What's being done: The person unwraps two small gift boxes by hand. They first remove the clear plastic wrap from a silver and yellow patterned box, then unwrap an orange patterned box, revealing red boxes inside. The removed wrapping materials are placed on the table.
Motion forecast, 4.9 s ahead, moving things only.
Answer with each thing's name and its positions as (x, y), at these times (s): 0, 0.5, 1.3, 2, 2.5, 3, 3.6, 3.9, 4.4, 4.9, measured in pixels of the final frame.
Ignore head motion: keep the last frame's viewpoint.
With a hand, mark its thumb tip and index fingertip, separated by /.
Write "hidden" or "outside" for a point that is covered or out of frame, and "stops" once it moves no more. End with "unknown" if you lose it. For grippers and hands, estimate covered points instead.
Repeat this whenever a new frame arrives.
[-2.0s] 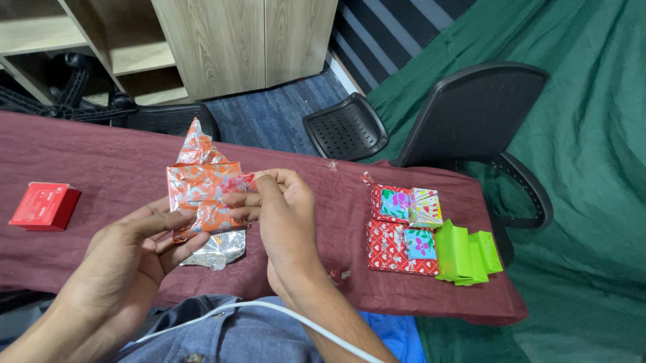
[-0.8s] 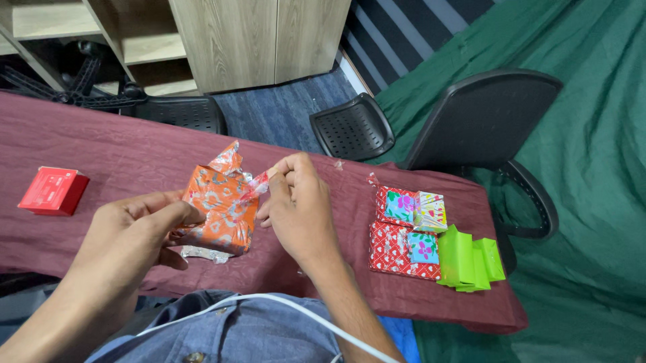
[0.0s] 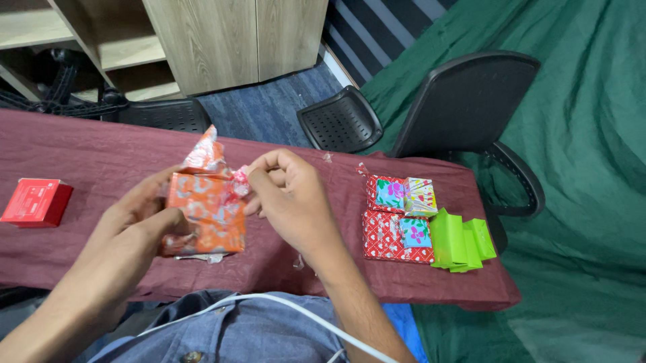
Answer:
orange patterned foil wrapping paper: (206, 207) (206, 212) (194, 220) (150, 240) (154, 250) (159, 250) (165, 252) (169, 251) (193, 238) (187, 231)
red-stained clear tape strip: (240, 182) (220, 177) (225, 182) (305, 229) (291, 249) (278, 268) (284, 269) (283, 276) (271, 285) (271, 285)
left hand: (184, 218)/(183, 178) (215, 222)/(201, 196) (197, 227)/(198, 209) (145, 236)/(159, 232) (149, 246)/(164, 245) (158, 244)/(169, 244) (162, 246)/(174, 245) (167, 246)/(179, 244) (181, 233)/(194, 229) (165, 217)/(180, 207)
right hand: (251, 170)/(250, 175) (261, 156)/(255, 161) (245, 184)/(236, 192) (309, 226)/(311, 229) (283, 261)/(291, 259) (286, 272)/(292, 259) (289, 272)/(292, 264) (285, 288)/(291, 264) (265, 203)/(261, 194) (201, 230)/(196, 210)

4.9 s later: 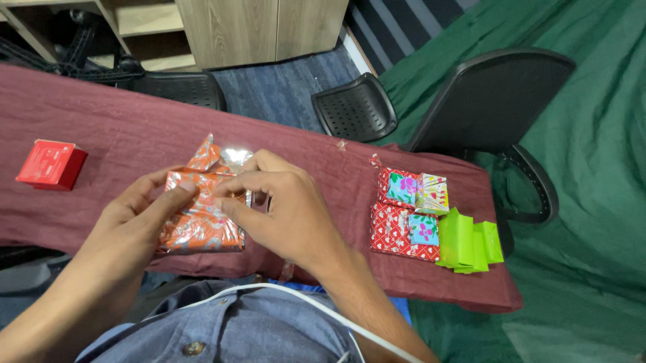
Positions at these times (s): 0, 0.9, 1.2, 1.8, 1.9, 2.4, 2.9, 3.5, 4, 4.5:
orange patterned foil wrapping paper: (204, 207) (206, 200) (201, 199) (205, 199) (204, 198) (200, 188) (157, 172) (172, 192) (165, 201) (166, 202)
small clear tape piece: hidden hidden hidden hidden hidden (223, 192) (257, 180) (299, 188) (330, 228) (332, 230)
left hand: (182, 190)/(196, 181) (191, 186)/(203, 171) (193, 189)/(200, 167) (195, 190)/(201, 167) (195, 190)/(200, 168) (194, 191)/(192, 159) (147, 184)/(145, 156) (142, 189)/(139, 174) (137, 199)/(137, 186) (144, 200)/(143, 185)
right hand: (220, 207)/(216, 186) (233, 187)/(231, 177) (226, 186)/(225, 175) (241, 209)/(233, 193) (241, 207)/(232, 193) (237, 204)/(231, 193) (270, 175)/(268, 166) (302, 189)/(299, 195) (333, 228)/(338, 226) (332, 232)/(344, 224)

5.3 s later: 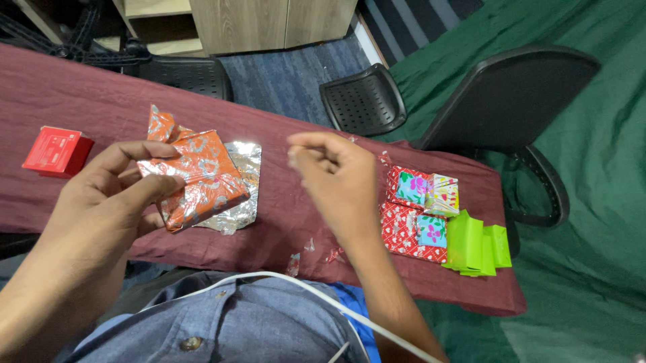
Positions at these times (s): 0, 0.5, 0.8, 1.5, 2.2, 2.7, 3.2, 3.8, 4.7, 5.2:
orange patterned foil wrapping paper: (197, 176) (209, 178) (215, 188) (235, 193) (212, 203) (202, 210) (181, 216) (186, 214) (197, 211) (215, 182)
small clear tape piece: hidden hidden hidden (271, 191) (266, 183) (363, 204) (355, 215) (345, 227) (355, 240) (355, 240)
left hand: (172, 182)/(172, 157) (183, 167)/(184, 153) (196, 171)/(195, 167) (219, 185)/(209, 167) (201, 217)/(203, 166) (190, 224)/(187, 185) (177, 227)/(172, 186) (177, 224)/(172, 187) (189, 221)/(183, 186) (192, 186)/(198, 158)
right hand: (295, 154)/(291, 141) (237, 209)/(237, 171) (250, 207)/(251, 188) (271, 189)/(273, 181) (274, 153)/(266, 161) (353, 182)/(348, 185) (358, 215)/(366, 218) (347, 227)/(349, 223) (354, 203)/(356, 216) (264, 179)/(254, 158)

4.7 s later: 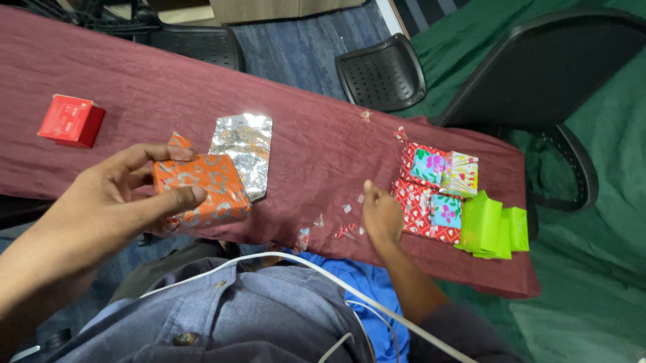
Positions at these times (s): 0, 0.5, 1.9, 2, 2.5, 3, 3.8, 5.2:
orange patterned foil wrapping paper: (202, 187) (217, 155) (212, 117) (213, 117) (207, 120) (189, 141) (165, 149) (188, 142)
left hand: (194, 197)/(188, 161) (193, 159)/(201, 130) (173, 116)/(163, 86) (169, 112)/(159, 78) (164, 119)/(145, 81) (162, 113)/(123, 68) (108, 74)/(171, 76) (186, 146)/(178, 62)
right hand: (365, 183)/(366, 197) (269, 152)/(259, 130) (287, 175)/(298, 155) (296, 180)/(311, 156) (250, 213)/(261, 158) (241, 203)/(248, 167) (177, 157)/(208, 115) (201, 114)/(205, 94)

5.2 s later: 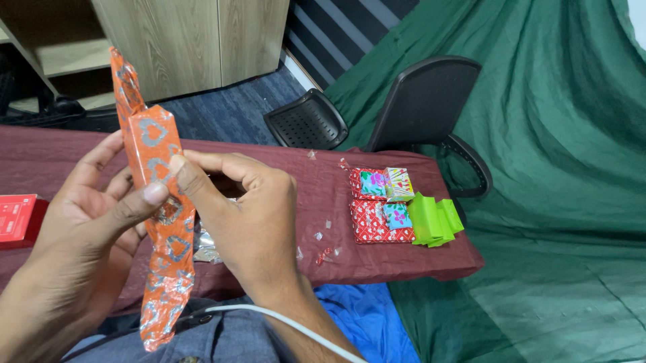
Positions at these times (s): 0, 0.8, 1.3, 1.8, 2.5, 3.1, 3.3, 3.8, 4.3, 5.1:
orange patterned foil wrapping paper: (161, 192) (167, 205) (172, 197) (148, 206) (121, 223) (158, 221) (158, 224) (155, 238) (109, 244) (99, 262)
long clear tape strip: hidden hidden hidden (195, 167) (204, 157) (180, 163) (180, 167) (182, 165) (292, 165) (304, 208)
left hand: (160, 196)/(134, 131) (183, 217)/(128, 153) (169, 192)/(154, 139) (137, 188)/(177, 191) (120, 169)/(171, 180) (171, 186)/(184, 168) (160, 183)/(184, 176) (148, 191)/(181, 207) (99, 197)/(133, 208) (82, 213)/(110, 219)
right hand: (178, 163)/(175, 150) (208, 188)/(207, 185) (208, 170)/(204, 173) (193, 170)/(182, 175) (209, 159)/(196, 167) (193, 169)/(184, 169) (197, 170)/(189, 173) (223, 166)/(213, 176) (312, 182)/(303, 183) (309, 218)/(309, 226)

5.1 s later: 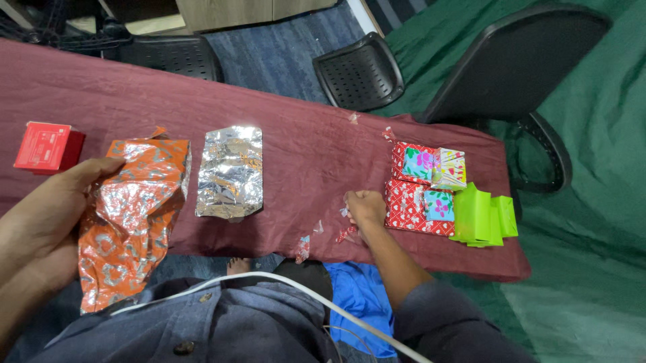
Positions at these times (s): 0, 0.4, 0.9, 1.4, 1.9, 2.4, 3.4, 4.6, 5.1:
orange patterned foil wrapping paper: (133, 214) (142, 216) (162, 217) (207, 187) (203, 186) (216, 188) (199, 200) (188, 162) (86, 125)
small flat red box: hidden hidden hidden hidden hidden (209, 140) (227, 173) (306, 170) (264, 194)
long clear tape strip: (347, 198) (341, 195) (353, 210) stops
left hand: (118, 162)/(147, 170) (127, 167)/(154, 174) (154, 166)/(173, 172) (200, 156)/(208, 165) (197, 143)/(202, 156) (156, 138)/(184, 148) (176, 155)/(197, 165) (136, 139)/(143, 146) (28, 123)/(52, 120)
right hand: (348, 194)/(346, 202) (341, 185)/(337, 199) (356, 168)/(345, 177) (202, 201)/(242, 159) (218, 185)/(242, 167) (300, 168)/(288, 168) (230, 172)/(226, 173) (312, 172)/(319, 175) (272, 195)/(277, 199)

